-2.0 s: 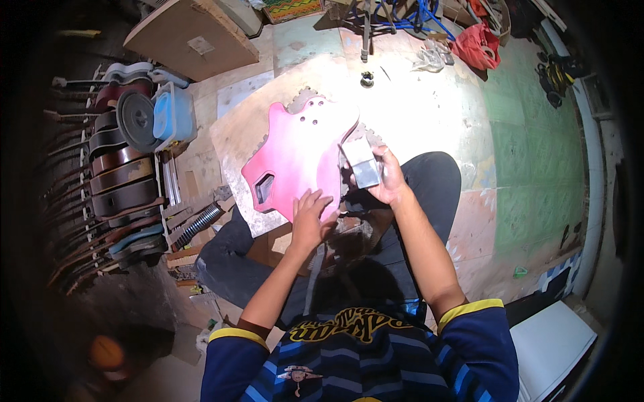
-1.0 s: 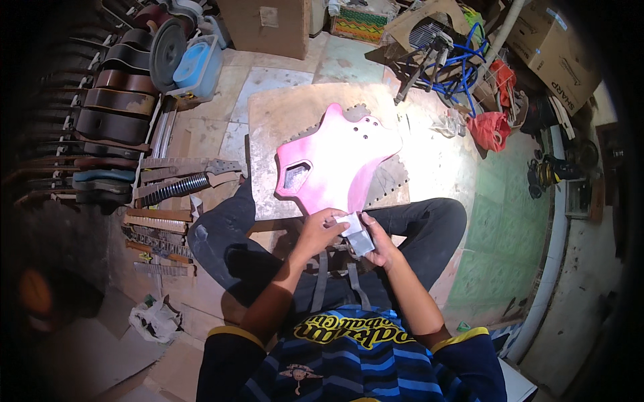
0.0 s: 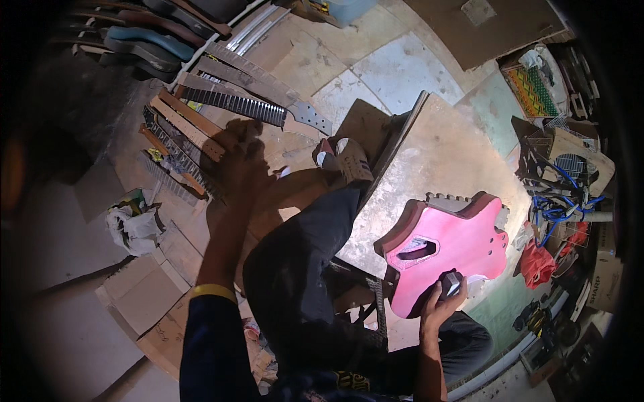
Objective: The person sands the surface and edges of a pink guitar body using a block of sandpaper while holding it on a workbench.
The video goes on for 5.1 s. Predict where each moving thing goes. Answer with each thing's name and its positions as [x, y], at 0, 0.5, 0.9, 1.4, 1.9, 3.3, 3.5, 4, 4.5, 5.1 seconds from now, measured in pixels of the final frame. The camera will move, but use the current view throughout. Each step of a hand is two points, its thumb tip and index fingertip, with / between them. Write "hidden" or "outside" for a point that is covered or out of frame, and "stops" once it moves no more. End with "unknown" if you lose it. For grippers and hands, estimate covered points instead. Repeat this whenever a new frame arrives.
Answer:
gray sanding block: [451, 283] [447, 296] [444, 287] [450, 286] stops
long curled red-brown sandpaper strip: [324, 155] [321, 154] [305, 141] [286, 134] [379, 271] [407, 232] [393, 219] [359, 141] [314, 145] [322, 153]
small red-brown sandpaper piece: hidden hidden hidden hidden hidden hidden hidden hidden [449, 190] [450, 228]
left hand: [272, 168]/[267, 156] [310, 171]/[311, 161] [275, 142]/[271, 133] [239, 155]/[237, 118] [339, 251]/[359, 218] [423, 296]/[423, 294] [414, 278]/[414, 276] [384, 250]/[381, 246] [307, 191]/[305, 183] [429, 216]/[408, 208]
right hand: [441, 285]/[464, 278] [435, 298]/[462, 292] [433, 289]/[459, 281] [383, 299]/[406, 275] [415, 318]/[414, 302] [436, 276]/[420, 272] [419, 249]/[407, 253] [398, 176]/[401, 186] [483, 185]/[474, 191] [489, 223]/[477, 217]

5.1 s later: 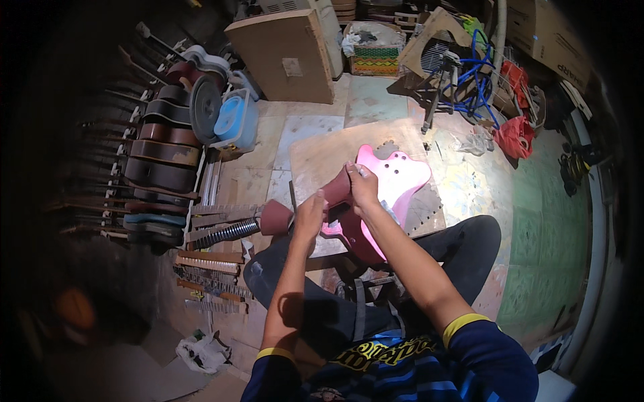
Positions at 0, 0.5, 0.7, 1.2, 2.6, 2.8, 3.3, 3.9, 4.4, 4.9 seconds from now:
gray sanding block: [388, 211] [388, 211] [382, 208] [382, 220] [391, 257] [389, 263] [419, 185] [405, 203] [394, 235] [396, 211]
small red-brown sandpaper piece: [337, 188] [341, 205] [341, 206] [370, 222] [383, 244] [383, 253] [416, 184] [403, 203] [392, 235] [394, 212]
left hand: [313, 193]/[313, 202] [325, 206]/[324, 207] [327, 206]/[329, 205] [358, 219]/[358, 216] [370, 247]/[365, 227] [368, 253]/[367, 228] [366, 210]/[342, 191] unknown
right hand: [349, 162]/[343, 168] [353, 185]/[349, 188] [369, 206]/[381, 194] [369, 235]/[380, 208] [397, 232]/[376, 235] [395, 239]/[376, 236] [415, 194]/[423, 177] [400, 222]/[402, 203] [399, 241]/[395, 225] [397, 227]/[395, 212]

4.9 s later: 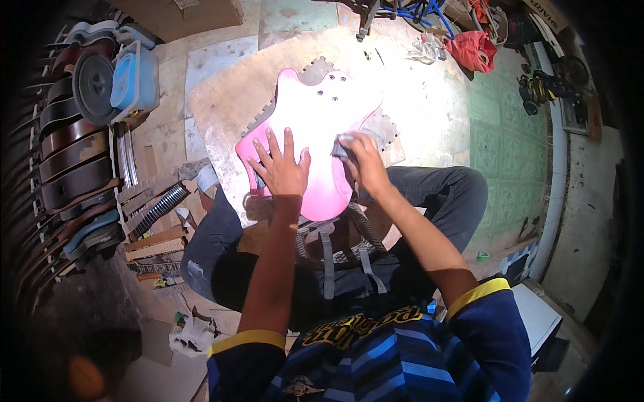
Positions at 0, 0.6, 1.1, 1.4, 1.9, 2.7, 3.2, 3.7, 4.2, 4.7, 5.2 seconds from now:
gray sanding block: [342, 148] [352, 158] [356, 177] [356, 165] [357, 154] [354, 161] [356, 144] [353, 179] [355, 148] [355, 187] [358, 144]
small red-brown sandpaper piece: [339, 148] [349, 158] [353, 177] [354, 164] [354, 154] [352, 160] [354, 144] [351, 179] [353, 148] [353, 187] [356, 144]
left hand: [308, 152]/[282, 129] [319, 150]/[286, 129] stops
right hand: [346, 166]/[340, 149] [357, 169]/[349, 155] [357, 183]/[351, 168] [359, 178]/[352, 163] [360, 167]/[353, 152] [357, 171]/[355, 154] [358, 156]/[353, 141] [359, 185]/[350, 171] [360, 166]/[350, 151] [359, 189]/[351, 174] [361, 162]/[355, 144]

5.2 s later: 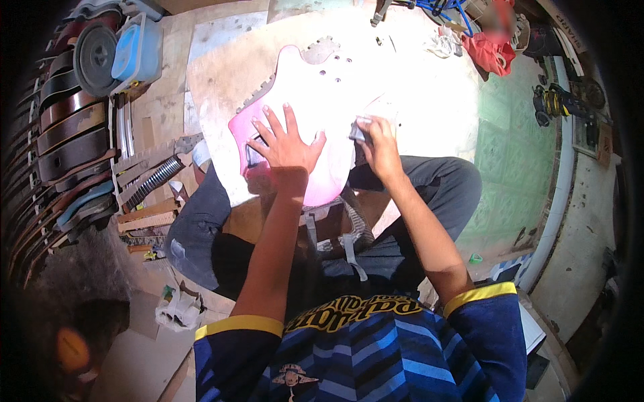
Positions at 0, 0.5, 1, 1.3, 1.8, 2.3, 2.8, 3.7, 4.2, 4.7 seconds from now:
gray sanding block: [359, 130] [343, 177] [339, 140] [335, 140] [336, 183] [329, 153] [336, 157] [330, 148] [367, 100] [339, 137]
small red-brown sandpaper piece: [357, 130] [341, 177] [337, 140] [333, 140] [334, 183] [327, 153] [334, 157] [328, 148] [364, 99] [335, 137]
left hand: [319, 133]/[284, 106] [319, 134]/[284, 105] [319, 132]/[285, 106] [314, 131]/[285, 106] [309, 131]/[289, 106] [302, 130]/[293, 103] stops
right hand: [361, 149]/[356, 130] [350, 180]/[341, 162] [345, 163]/[334, 146] [341, 157]/[331, 137] [344, 187]/[330, 175] [339, 164]/[326, 148] [342, 175]/[334, 158] [340, 149]/[338, 132] [352, 118]/[360, 105] [347, 136]/[352, 120]

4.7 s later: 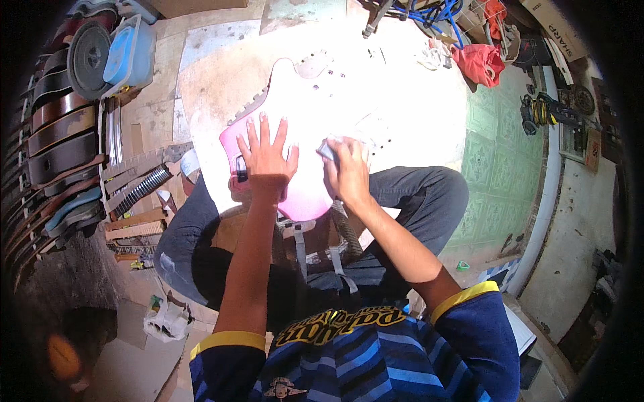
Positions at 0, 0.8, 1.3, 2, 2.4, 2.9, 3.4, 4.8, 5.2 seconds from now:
gray sanding block: [329, 150] [366, 119] [344, 148] [365, 120] [342, 153] [357, 124] [329, 168] [406, 125] [401, 125]
small red-brown sandpaper piece: [326, 150] [363, 119] [342, 148] [362, 120] [340, 153] [354, 125] [326, 168] [403, 121] [399, 121]
right hand: [338, 149]/[343, 133] [358, 136]/[362, 121] [349, 152]/[350, 136] [358, 137]/[363, 121] [346, 160]/[348, 143] [351, 150]/[352, 132] [338, 170]/[335, 153] [394, 128]/[407, 112] [389, 127]/[400, 112]

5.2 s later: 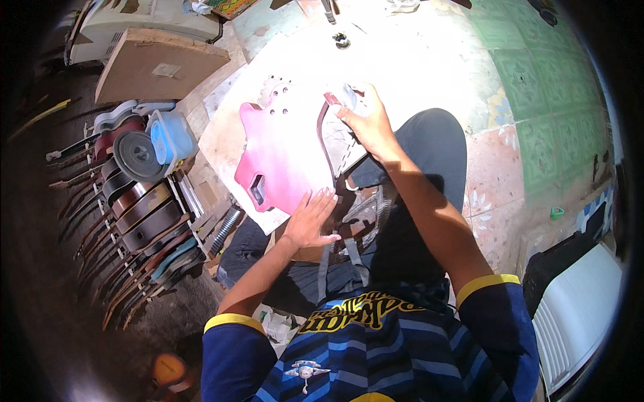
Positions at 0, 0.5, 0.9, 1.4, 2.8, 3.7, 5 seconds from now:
gray sanding block: [349, 98] [355, 151] [343, 211] [343, 223] [340, 222] [334, 153] [340, 168]
small red-brown sandpaper piece: [344, 96] [349, 151] [329, 197] [331, 214] [332, 210] [331, 154] [338, 170]
left hand: [338, 234]/[332, 193] [342, 204]/[333, 178] [321, 202]/[310, 185] [322, 215]/[321, 200] [328, 215]/[318, 210] [332, 194]/[284, 150] unknown
right hand: [333, 110]/[345, 87] [347, 131]/[337, 118] [341, 189]/[324, 177] [329, 203]/[325, 200] [339, 210]/[336, 197] [343, 168]/[337, 156] [345, 173]/[341, 162]

